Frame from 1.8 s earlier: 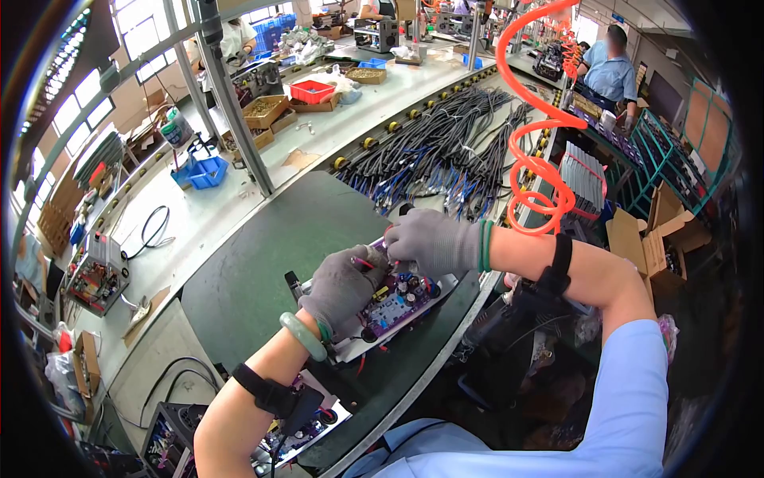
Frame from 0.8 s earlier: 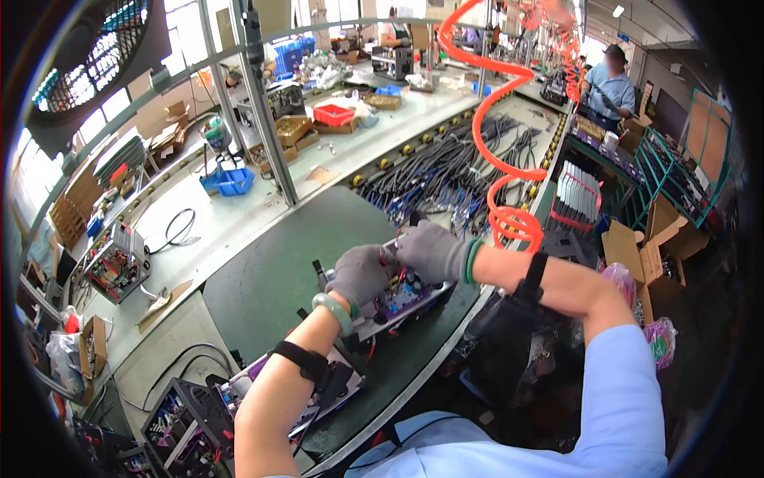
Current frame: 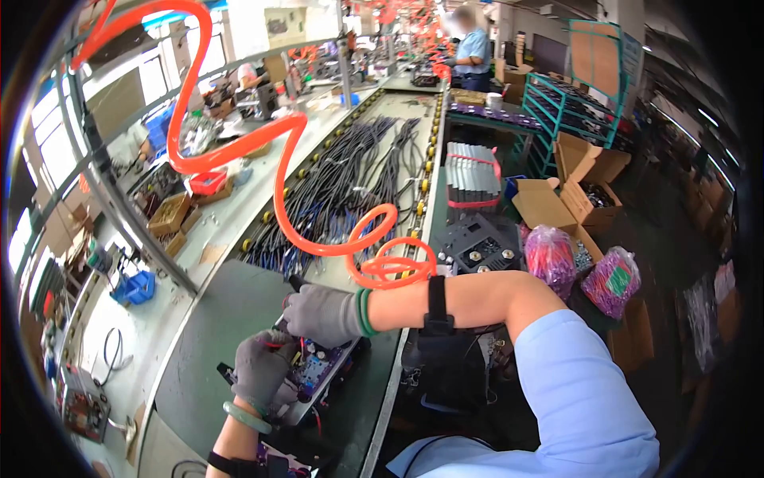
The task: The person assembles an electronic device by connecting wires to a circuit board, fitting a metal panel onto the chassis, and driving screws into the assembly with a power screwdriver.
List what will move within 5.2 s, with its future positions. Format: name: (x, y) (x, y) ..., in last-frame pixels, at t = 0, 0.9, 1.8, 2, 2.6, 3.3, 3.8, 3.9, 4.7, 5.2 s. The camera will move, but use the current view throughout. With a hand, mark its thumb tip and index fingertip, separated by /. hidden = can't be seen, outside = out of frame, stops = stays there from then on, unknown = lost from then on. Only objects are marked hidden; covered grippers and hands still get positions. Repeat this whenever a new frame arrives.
left hand: (293, 346)/(289, 343) (294, 332)/(291, 332) (299, 338)/(298, 337) (296, 337)/(297, 332) (295, 333)/(292, 336) (311, 300)/(316, 303) (294, 311)/(292, 316) stops
right hand: (313, 331)/(306, 328) (292, 304)/(288, 302) (301, 296)/(296, 290) (299, 308)/(293, 303) (296, 307)/(292, 307) (312, 290)/(308, 286) (309, 286)/(316, 283) (312, 287)/(320, 284) (314, 287)/(316, 284) (318, 295)/(315, 280)

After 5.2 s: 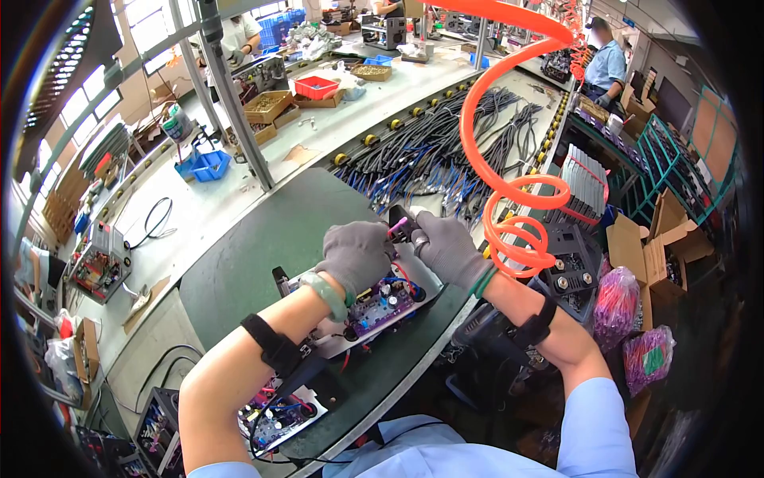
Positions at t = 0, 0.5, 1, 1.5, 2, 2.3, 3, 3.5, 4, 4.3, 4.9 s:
open chassis with purple circuit board: (370, 296) (370, 296) (370, 296) (370, 296) (370, 296) (370, 296) (365, 292) (364, 287) (347, 270) stops
left hand: (387, 246)/(381, 247) (392, 241)/(384, 240) (379, 243)/(373, 249) (381, 241)/(375, 248) (380, 239)/(374, 244) (383, 237)/(379, 237) (385, 238)/(379, 236) (217, 381)/(212, 359) (370, 410)/(372, 390) (363, 387)/(361, 366) (365, 386)/(363, 367)
right hand: (413, 236)/(417, 220) (419, 229)/(408, 210) (412, 233)/(419, 230) (414, 229)/(417, 225) (415, 231)/(412, 216) (415, 235)/(418, 228) (413, 223)/(416, 217) (400, 222)/(401, 222) (385, 163)/(382, 178) (442, 198)/(446, 195) (449, 193)/(451, 194)

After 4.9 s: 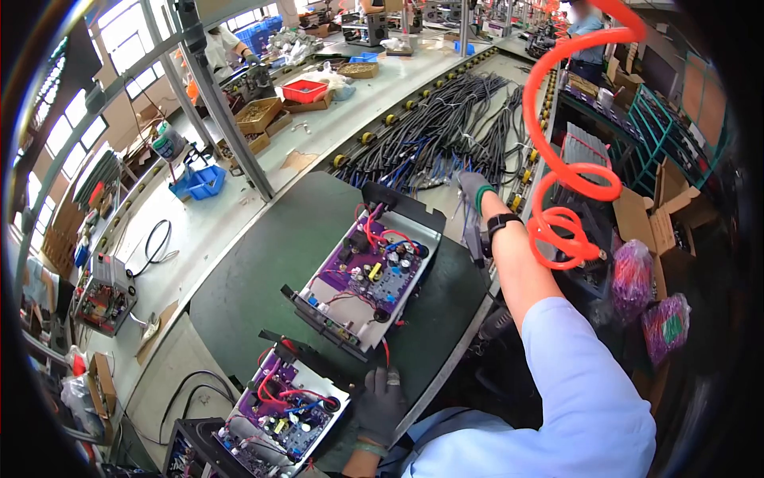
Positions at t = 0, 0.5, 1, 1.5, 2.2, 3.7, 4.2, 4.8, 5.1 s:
black power cable with blue and brown leads: hidden (445, 258) (433, 300) (437, 296) (429, 339) (432, 317) (431, 313) stops
left hand: (396, 391)/(392, 372) (405, 402)/(402, 386) (409, 409)/(399, 392) (421, 390)/(409, 378) (361, 401)/(340, 401) (316, 450)/(315, 423) (265, 396)/(266, 388) (288, 395)/(284, 390) (289, 392)/(285, 394)
right hand: (454, 184)/(456, 185) (448, 315)/(447, 299) (438, 379)/(427, 374) (438, 379)/(424, 359) (373, 345)/(354, 324) (363, 392)/(335, 385) (275, 398)/(227, 389) (302, 359)/(283, 340) (299, 358)/(287, 341)

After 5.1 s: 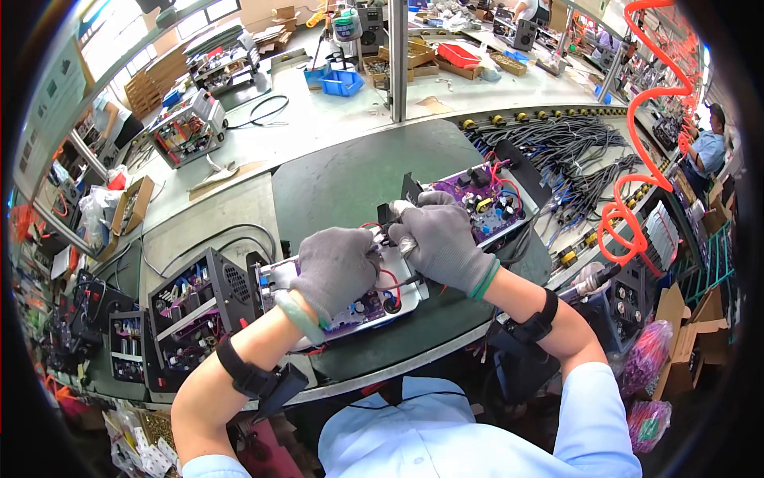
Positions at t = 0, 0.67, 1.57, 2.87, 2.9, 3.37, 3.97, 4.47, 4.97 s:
black power cable with blue and brown leads: (521, 249) (514, 247) (518, 241) (503, 259) (503, 259) (521, 248) (539, 247) (539, 256) (545, 254)
left hand: (368, 257)/(359, 259) (373, 266)/(367, 262) (372, 251)/(362, 252) (410, 225)/(406, 184) (422, 232)/(422, 188) (466, 250)/(465, 227) (452, 252)/(452, 237) (447, 250)/(457, 228) (541, 219)/(539, 215)
right hand: (399, 230)/(396, 211) (400, 231)/(397, 214) (408, 235)/(403, 222) (518, 228)/(507, 219) (522, 241)/(509, 236) (505, 293)/(496, 276) (561, 171)/(558, 160) (561, 212)/(558, 200) (559, 218)/(555, 209)

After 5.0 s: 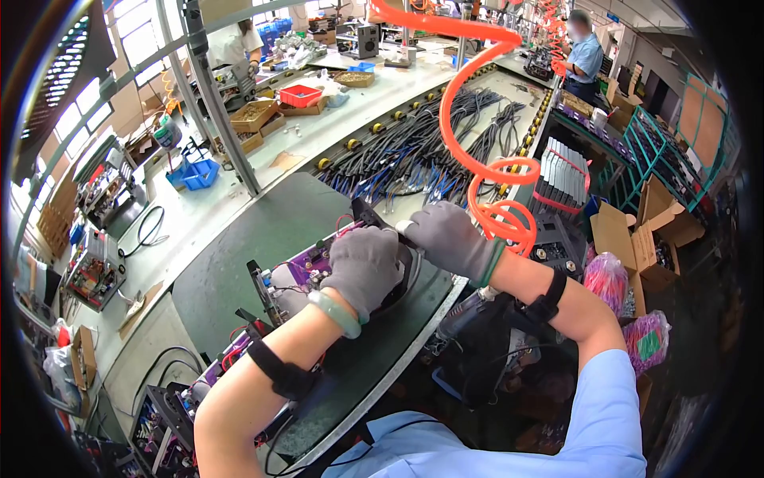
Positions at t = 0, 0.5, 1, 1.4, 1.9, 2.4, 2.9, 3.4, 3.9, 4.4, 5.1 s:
black power cable with blue and brown leads: (406, 287) (400, 293) (385, 302) (393, 293) (399, 300) (392, 301) (385, 302) (383, 305) (382, 306) (379, 306) (376, 308)
left hand: (387, 253)/(385, 249) (394, 263)/(385, 264) (355, 254)/(359, 237) (361, 202)/(366, 204) (378, 204)/(379, 205) (350, 241)/(345, 242) (356, 239)/(349, 240) (364, 236)/(357, 243) (359, 235)/(357, 232) (351, 239)/(347, 237) (354, 233)/(348, 228)
right hand: (414, 238)/(405, 230) (409, 255)/(408, 244) (407, 237)/(395, 208) (384, 186)/(369, 158) (383, 188)/(376, 179) (374, 233)/(378, 219) (372, 231)/(375, 221) (374, 222)/(370, 205) (372, 223)/(364, 204) (373, 230)/(379, 221) (375, 231)/(379, 222)

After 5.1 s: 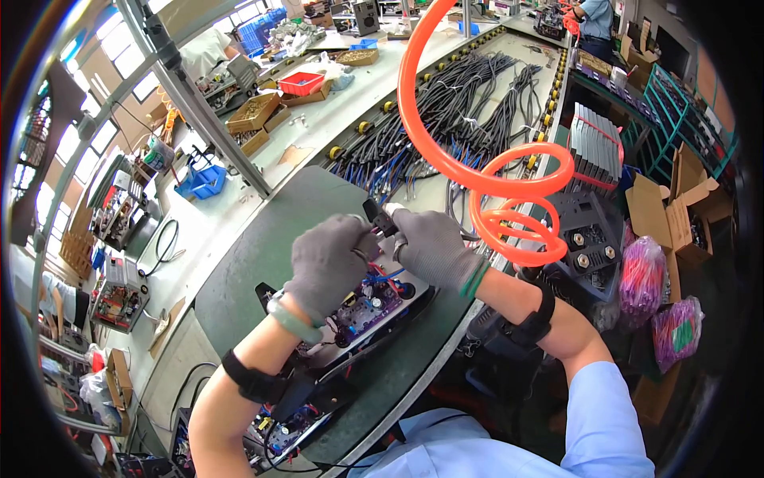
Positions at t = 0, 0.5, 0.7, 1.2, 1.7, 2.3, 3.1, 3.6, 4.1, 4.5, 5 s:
open chassis with purple circuit board: (353, 299) (353, 299) (353, 299) (338, 309) (325, 280) (332, 262) (356, 270) stops
open chassis with purple circuit board: (281, 424) (281, 424) (281, 424) (281, 424) (254, 396) (264, 378) (273, 379) (271, 381) (283, 379) stops
black power cable with blue and brown leads: (401, 318) (405, 315) (410, 308) (348, 223) stops
left hand: (368, 243)/(361, 238) (360, 249)/(359, 244) (361, 253)/(354, 240) outside/(234, 477) (260, 435)/(253, 426) (244, 408)/(246, 404) (253, 409)/(237, 393) (246, 408)/(227, 391) (248, 410)/(235, 391) (240, 410)/(234, 389) (235, 412)/(217, 390)
right hand: (393, 237)/(396, 225) (385, 238)/(392, 220) (385, 238)/(388, 214) (372, 327)/(347, 317) (320, 256)/(303, 246) (319, 225)/(324, 221) (200, 302)/(197, 310) (401, 407)/(370, 361) (543, 346)/(533, 340) (518, 367)/(508, 359) (531, 332)/(530, 310)

